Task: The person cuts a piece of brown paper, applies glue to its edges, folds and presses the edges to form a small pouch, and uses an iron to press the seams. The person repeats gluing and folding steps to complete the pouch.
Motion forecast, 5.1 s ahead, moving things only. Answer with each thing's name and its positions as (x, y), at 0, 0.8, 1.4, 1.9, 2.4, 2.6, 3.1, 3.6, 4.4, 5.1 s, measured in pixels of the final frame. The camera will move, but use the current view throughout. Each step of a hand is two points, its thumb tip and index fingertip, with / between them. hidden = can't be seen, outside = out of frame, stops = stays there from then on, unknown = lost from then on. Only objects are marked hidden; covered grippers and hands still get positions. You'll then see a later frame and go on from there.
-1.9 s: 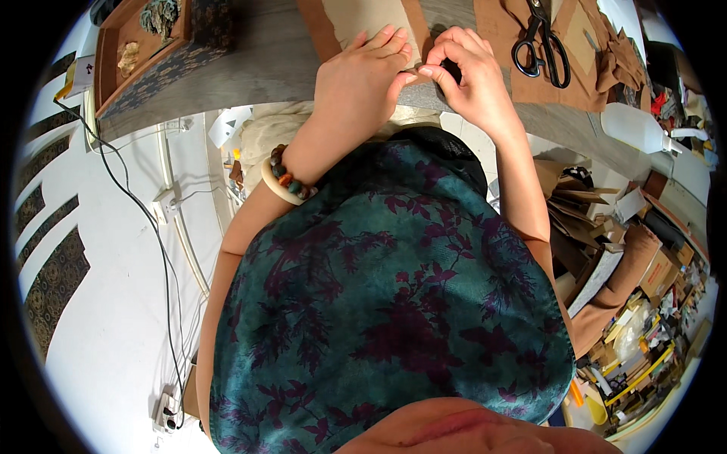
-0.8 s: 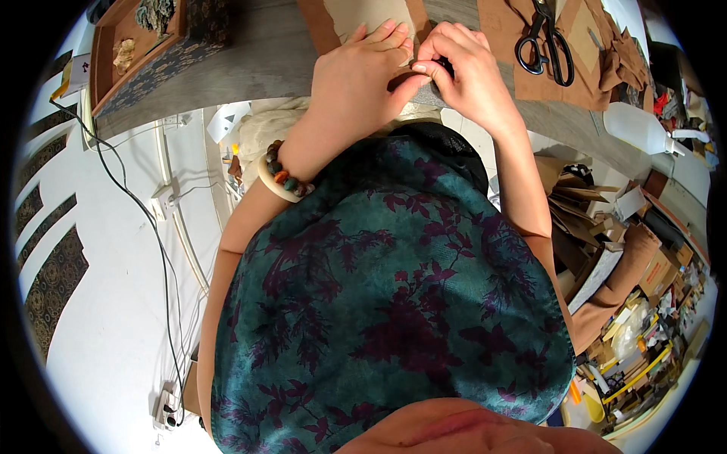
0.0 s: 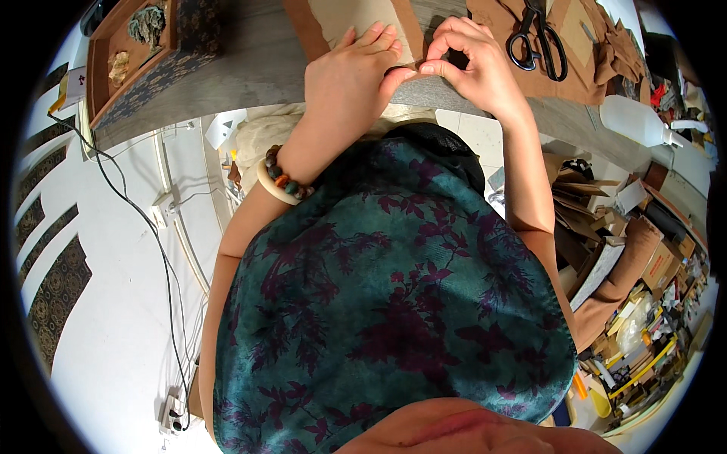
brown paper-covered card panel: (354, 20) (353, 13) (354, 12) (354, 12) (354, 11) (353, 12) (337, 10) stops
left hand: (411, 73)/(398, 48) (405, 70)/(397, 50) (388, 65)/(401, 47) (384, 69)/(396, 47) (400, 95)/(420, 66) (389, 85)/(406, 51) (340, 42)/(366, 13) (303, 68)/(331, 36) (350, 96)/(334, 37) (343, 72)/(335, 37)
right hand: (423, 69)/(438, 60) (418, 65)/(432, 47) (421, 65)/(440, 44) (414, 53)/(427, 35) (424, 60)/(437, 39) (416, 63)/(433, 38) (382, 55)/(393, 43) (348, 94)/(349, 81) (344, 76)/(350, 64) (349, 74)/(356, 53)

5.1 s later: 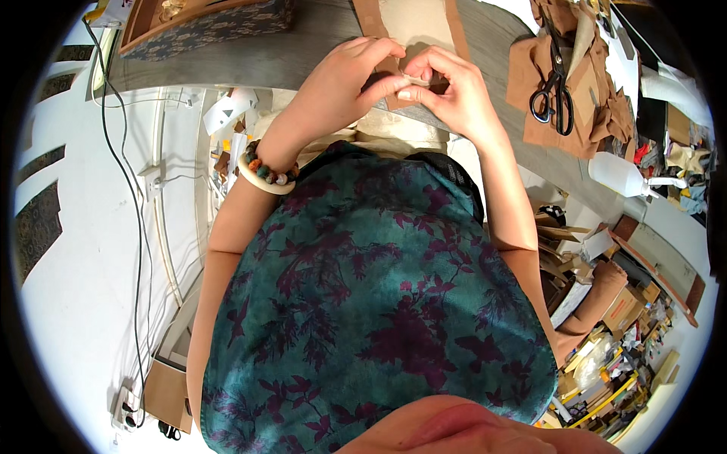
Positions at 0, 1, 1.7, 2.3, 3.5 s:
brown paper-covered card panel: (413, 28) (416, 37) (416, 33) (413, 34) (458, 95)
left hand: (400, 87)/(401, 53) (412, 97)/(410, 63) (384, 68)/(404, 58) (376, 103)/(409, 77) (484, 8)/outside
right hand: (402, 89)/(414, 73) (429, 65)/(426, 55) (395, 95)/(413, 71) (449, 55)/(440, 57) (628, 139)/outside

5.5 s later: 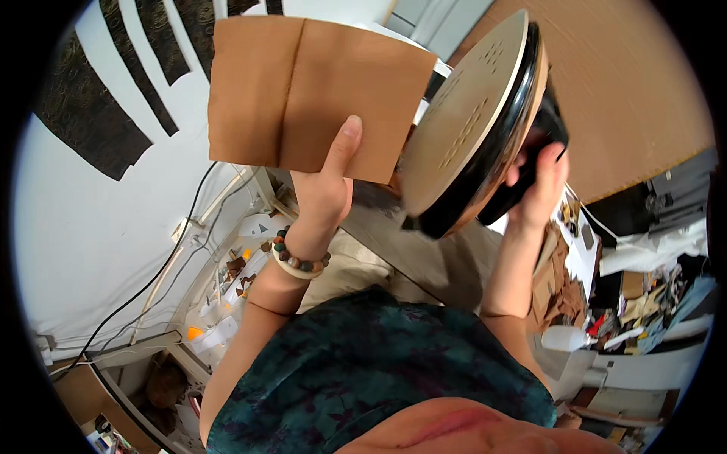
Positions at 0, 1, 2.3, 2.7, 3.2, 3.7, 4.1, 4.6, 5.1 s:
brown paper-covered card panel: (318, 96) (402, 150) (446, 170) (447, 176) (443, 157) (446, 170) (458, 202) (462, 208) (506, 259)
black and gold clothes iron: (491, 127) (498, 218) (503, 243) (501, 241) (534, 227) (536, 248) (554, 262) (552, 254) (560, 261)
left hand: (349, 128)/(330, 96) (417, 188)/(403, 143) (432, 199)/(439, 138) (430, 197)/(437, 142) (446, 188)/(427, 136) (431, 208)/(429, 153) (440, 218)/(448, 175) (454, 234)/(453, 178) (488, 290)/(511, 244)
right hand: (555, 140)/(528, 129) (555, 246)/(531, 229) (560, 239)/(540, 224) (555, 232)/(539, 213) (581, 267)/(565, 239) (578, 297)/(565, 264) (585, 311)/(566, 270) (594, 303)/(580, 260) (591, 312)/(581, 283)

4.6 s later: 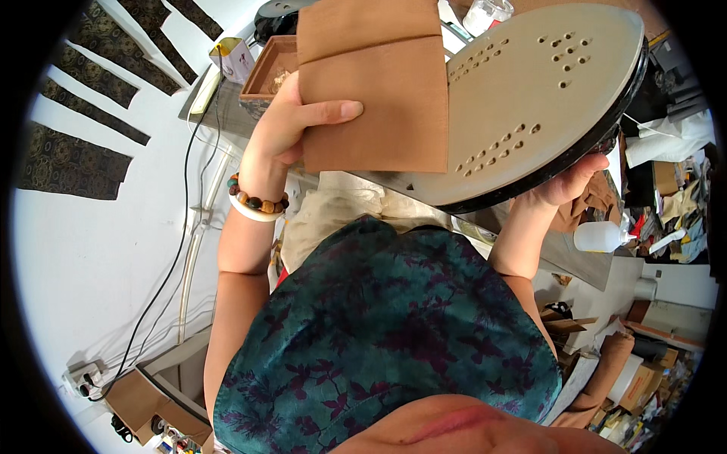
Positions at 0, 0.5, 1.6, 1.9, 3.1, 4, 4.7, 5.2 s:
brown paper-covered card panel: (373, 82) (451, 122) (426, 102) (424, 101) (399, 89) (414, 107) (406, 125) (402, 132)
black and gold clothes iron: (528, 111) (548, 121) (554, 136) (548, 128) (544, 115) (548, 120) (529, 110) (497, 99)
left hand: (360, 108)/(359, 60) (438, 164)/(452, 103) (392, 150)/(458, 134) (387, 153)/(453, 134) (386, 143)/(436, 106) (393, 161)/(448, 119) (386, 176)/(418, 97) (389, 158)/(407, 90)
right hand: (607, 166)/(569, 112) (610, 183)/(585, 145) (632, 198)/(604, 147) (627, 182)/(594, 144) (614, 188)/(580, 137) (626, 189)/(591, 137) (606, 161)/(587, 124) (539, 127)/(572, 65)

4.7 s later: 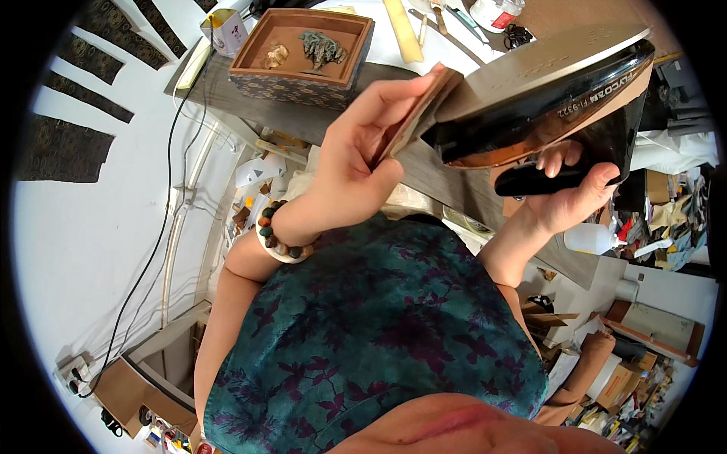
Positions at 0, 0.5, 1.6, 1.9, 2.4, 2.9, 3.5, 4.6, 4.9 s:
brown paper-covered card panel: (418, 111) (412, 119) (422, 100) (438, 114) (430, 94) (449, 90) (419, 93) (427, 91) (441, 100)
black and gold clothes iron: (545, 111) (525, 99) (547, 117) (566, 108) (562, 107) (565, 111) (559, 116) (570, 122) (573, 125)
left hand: (390, 164)/(435, 83) (395, 146)/(422, 74) (388, 142)/(408, 57) (403, 164)/(463, 90) (404, 179)/(477, 107) (386, 171)/(465, 95) (400, 121)/(427, 74) (388, 134)/(444, 84) (396, 142)/(441, 85)
right hand: (619, 177)/(602, 135) (565, 136)/(607, 79) (590, 162)/(613, 127) (644, 189)/(615, 134) (638, 178)/(603, 128) (635, 189)/(602, 132) (630, 188)/(609, 128) (624, 222)/(593, 161) (626, 231)/(590, 160)

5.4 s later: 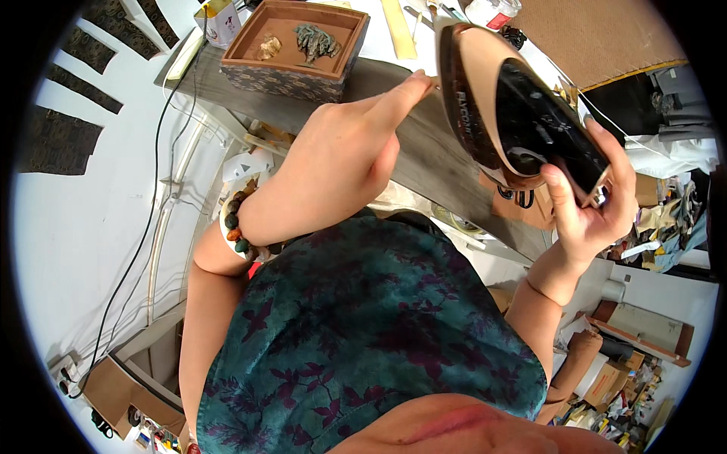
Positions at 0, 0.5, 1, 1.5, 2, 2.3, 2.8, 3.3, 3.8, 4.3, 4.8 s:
brown paper-covered card panel: (429, 86) (395, 84) (411, 99) (413, 112) (393, 166) (403, 148) (407, 149) (362, 158) (366, 146) (371, 153) (377, 186)
black and gold clothes iron: (513, 108) (522, 137) (570, 128) (564, 143) (571, 147) (568, 148) (568, 123) (486, 94) (492, 98) (509, 96) (545, 90)
left hand: (383, 128)/(428, 82) (371, 116)/(396, 69) (384, 136)/(444, 82) (400, 158)/(452, 100) (410, 143)/(451, 93) (425, 121)/(432, 63) (419, 100)/(410, 99) (404, 89)/(399, 71) (400, 82)/(388, 77) (404, 92)/(389, 85) (433, 103)/(408, 103)
right hand: (537, 163)/(595, 125) (551, 198)/(601, 153) (623, 232)/(606, 178) (606, 244)/(623, 185) (617, 237)/(632, 173) (617, 237)/(632, 169) (625, 211)/(610, 153) (543, 119)/(551, 80) (556, 109)/(545, 75) (594, 118)/(558, 97) (623, 153)/(588, 103)

